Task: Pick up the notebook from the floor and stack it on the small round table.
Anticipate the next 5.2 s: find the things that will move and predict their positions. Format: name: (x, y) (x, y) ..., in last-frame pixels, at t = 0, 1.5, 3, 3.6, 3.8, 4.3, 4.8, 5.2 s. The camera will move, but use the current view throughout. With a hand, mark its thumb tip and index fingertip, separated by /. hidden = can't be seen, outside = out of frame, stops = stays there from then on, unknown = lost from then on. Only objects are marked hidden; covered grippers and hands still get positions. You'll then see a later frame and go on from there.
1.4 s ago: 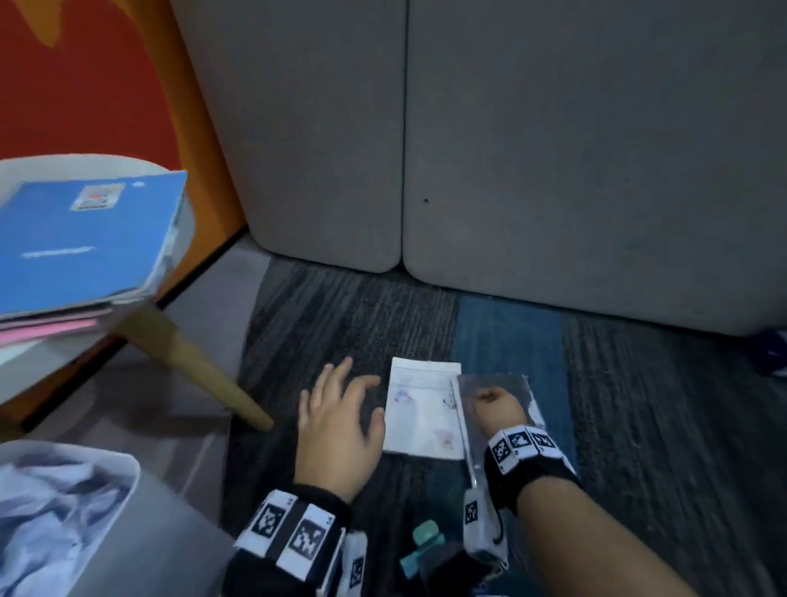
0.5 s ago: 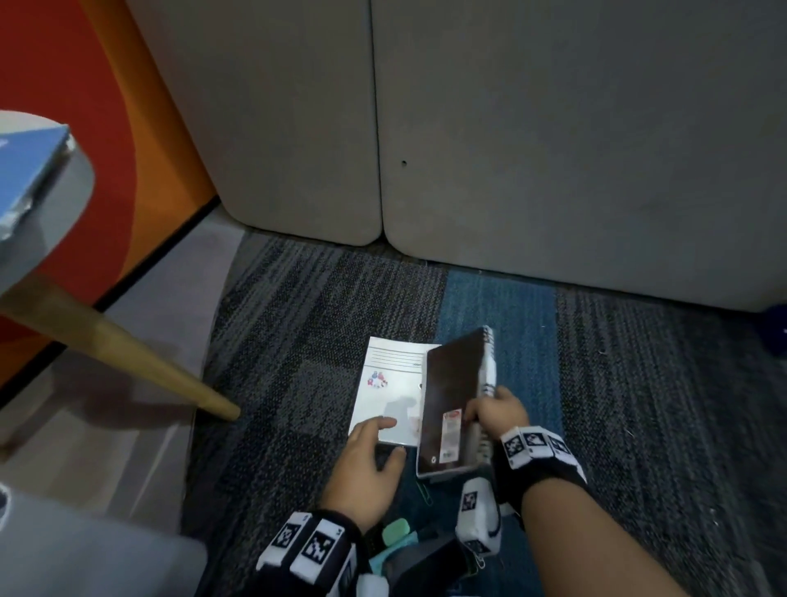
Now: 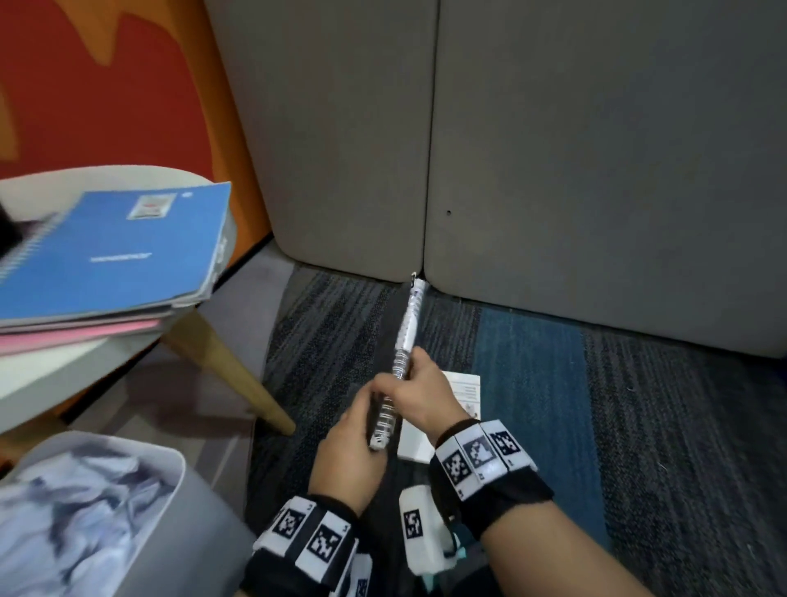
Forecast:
black and silver spiral notebook: (398, 354) (142, 246) (116, 241) stops
white notebook with cartoon pictures: (453, 400) (453, 400) (432, 386) (402, 388) (373, 344) (192, 226) (114, 234) (54, 235)
left hand: (384, 429)/(380, 373) (76, 331)/(64, 285) (371, 474)/(373, 456) (335, 400)/(334, 392) (291, 362)/(292, 364) (57, 268)/(31, 213) (62, 314)/(100, 278) (127, 323)/(132, 274)
right hand: (367, 380)/(385, 371) (176, 219)/(207, 251) (447, 407)/(455, 396) (431, 321)/(410, 307) (444, 268)/(460, 231) (248, 266)/(241, 251) (180, 227)/(188, 230) (190, 234)/(228, 241)

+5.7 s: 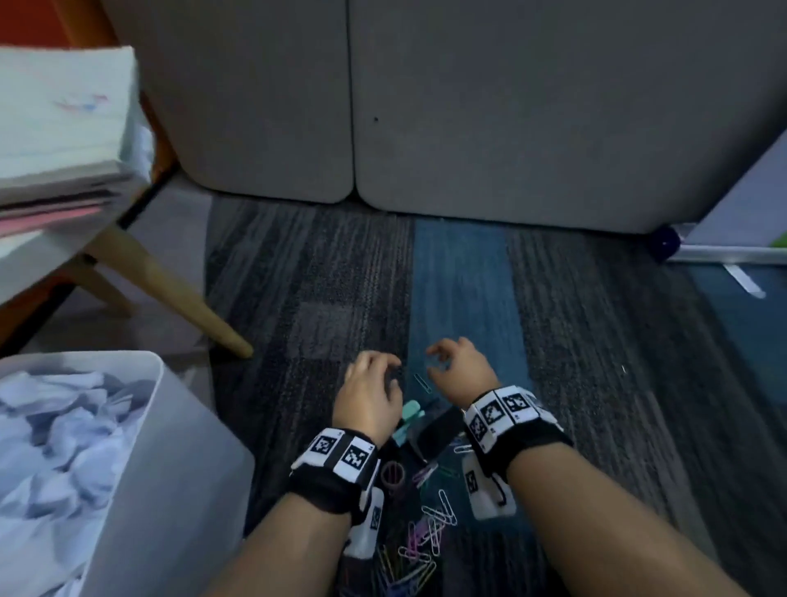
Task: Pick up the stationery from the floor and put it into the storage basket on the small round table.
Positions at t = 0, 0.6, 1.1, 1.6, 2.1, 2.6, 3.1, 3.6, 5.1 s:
black and grey stapler-like item: (437, 432) (423, 455) (389, 396) (359, 408) (298, 341) outside hidden hidden hidden
small mint green eraser: (411, 409) (411, 409) (407, 410) (403, 410) (325, 321) (65, 37) hidden outside hidden
left hand: (392, 376)/(397, 361) (406, 444)/(408, 427) (395, 416)/(383, 372) (365, 412)/(347, 380) (307, 338)/(279, 294) (3, 104)/outside unknown
right hand: (427, 363)/(427, 353) (428, 459)/(421, 426) (378, 405)/(379, 382) (417, 434)/(390, 417) (319, 326)/(311, 317) (50, 72)/(24, 43) unknown

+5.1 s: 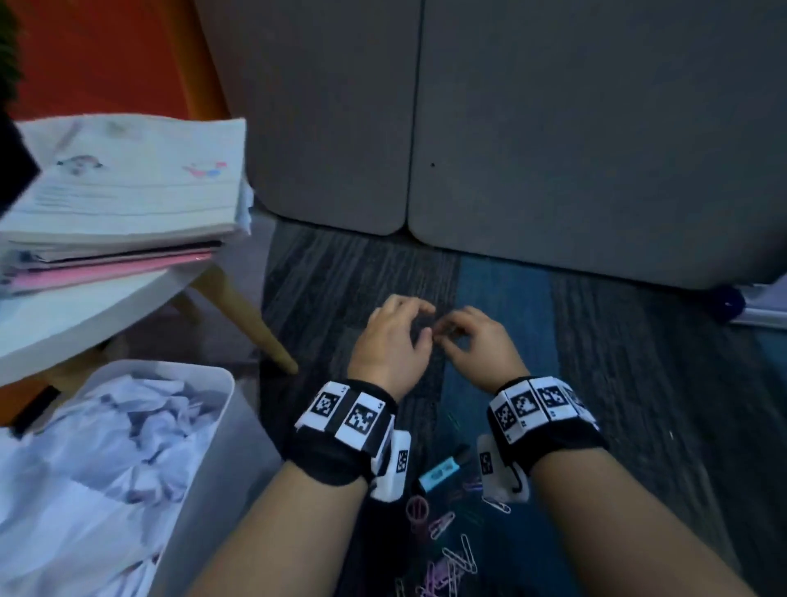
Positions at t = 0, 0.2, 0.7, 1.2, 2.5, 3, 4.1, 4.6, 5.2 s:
blue highlighter with black cap: (443, 470) (443, 470) (444, 469) (418, 434) outside outside hidden hidden hidden
small clear tape roll: (418, 508) (417, 504) (415, 492) (413, 481) outside outside hidden hidden hidden
bunch of mostly pink paper clips: (443, 572) (443, 572) (443, 572) (443, 572) (443, 572) (443, 572) (443, 572) (443, 572) (429, 564)
left hand: (428, 326)/(432, 310) (444, 401)/(447, 390) (425, 483)/(420, 472) (402, 426)/(403, 420) outside outside (409, 391)/(417, 365) (428, 556)/(423, 511) (403, 569)/(407, 563)
right hand: (439, 340)/(433, 335) (464, 415)/(459, 408) (439, 535)/(417, 515) (411, 485)/(417, 481) outside outside (408, 393)/(405, 380) (447, 557)/(434, 512) (439, 558)/(434, 551)

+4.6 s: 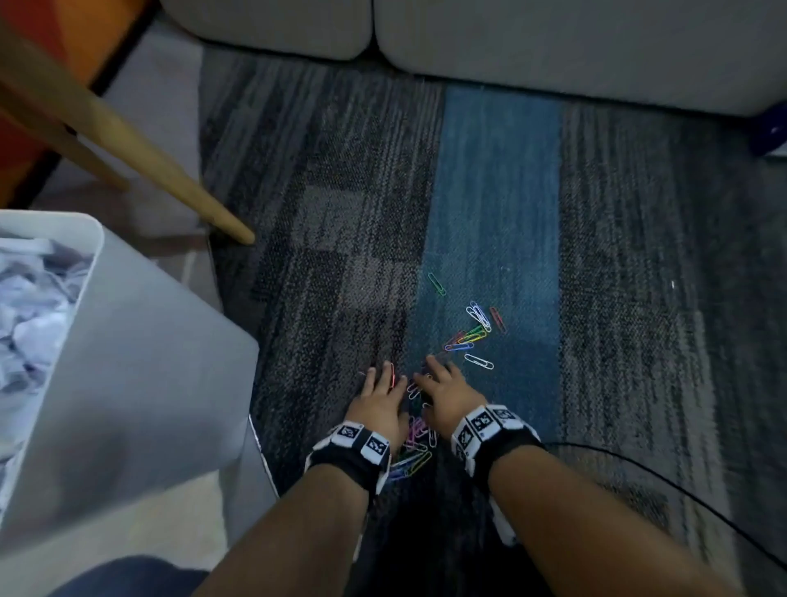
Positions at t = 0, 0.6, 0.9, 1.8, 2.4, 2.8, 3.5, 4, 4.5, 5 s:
bunch of mostly pink paper clips: (418, 432) (406, 420) (384, 360) outside hidden hidden hidden hidden hidden hidden
left hand: (407, 410)/(403, 371) (383, 422)/(387, 417) (373, 371)/(374, 374) (10, 152)/outside unknown
right hand: (427, 410)/(415, 372) (419, 411)/(415, 405) (399, 352)/(396, 353) (52, 126)/(36, 112) unknown

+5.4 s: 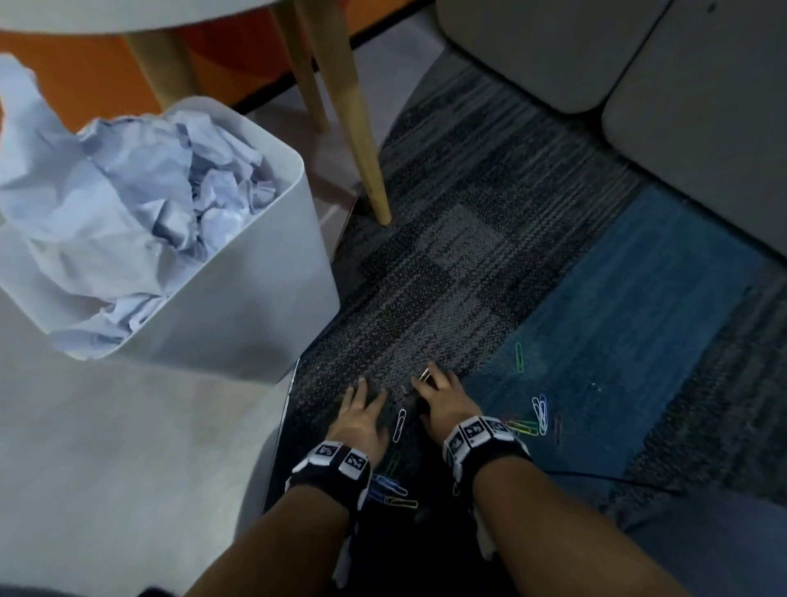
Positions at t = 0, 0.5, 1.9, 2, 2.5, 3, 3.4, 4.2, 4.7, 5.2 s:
bunch of yellow and blue paper clips: (391, 492) (391, 492) (373, 408) (372, 390) (286, 229) hidden outside outside outside outside
left hand: (384, 426)/(385, 385) (346, 487)/(345, 436) (374, 416)/(377, 416) (374, 401)/(373, 403) (304, 262)/(307, 261) outside outside outside outside outside
right hand: (434, 413)/(411, 377) (390, 481)/(380, 435) (383, 393)/(381, 392) (384, 376)/(382, 375) (323, 225)/(319, 223) outside outside outside outside outside

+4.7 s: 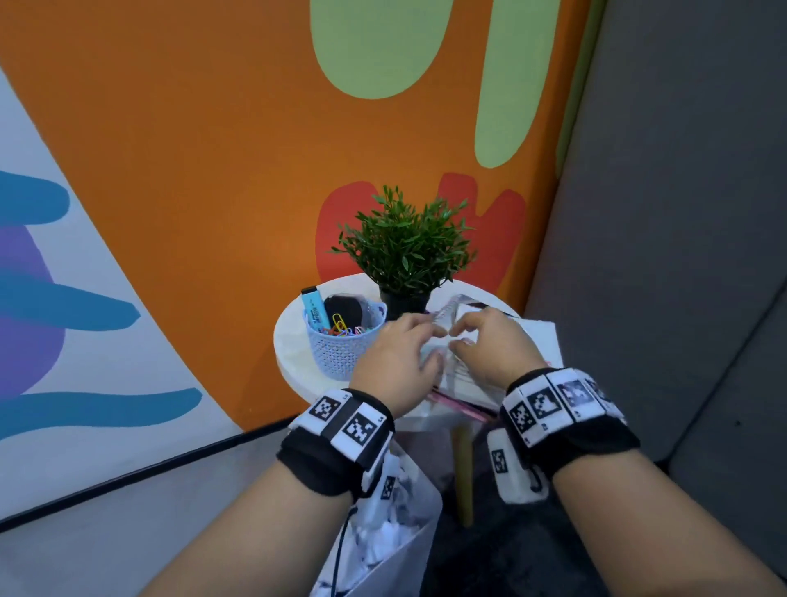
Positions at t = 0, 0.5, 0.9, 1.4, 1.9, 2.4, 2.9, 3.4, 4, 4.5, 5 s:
white notebook with cartoon pictures: (523, 345) (495, 353) (487, 356) stops
bunch of green paper clips: hidden hidden hidden outside hidden hidden hidden outside outside (456, 550) (370, 339)
bunch of white, red and blue paper clips: hidden hidden hidden hidden outside outside outside outside outside outside (451, 395)
left hand: (441, 346)/(446, 326) (461, 370)/(460, 341) (530, 472)/(543, 459) outside outside outside outside outside outside (451, 566)/(445, 562) (378, 349)/(368, 349)
right hand: (451, 337)/(447, 332) (512, 366)/(537, 351) (580, 398)/(573, 399) outside outside outside outside outside outside (485, 576)/(492, 581) (436, 380)/(441, 371)

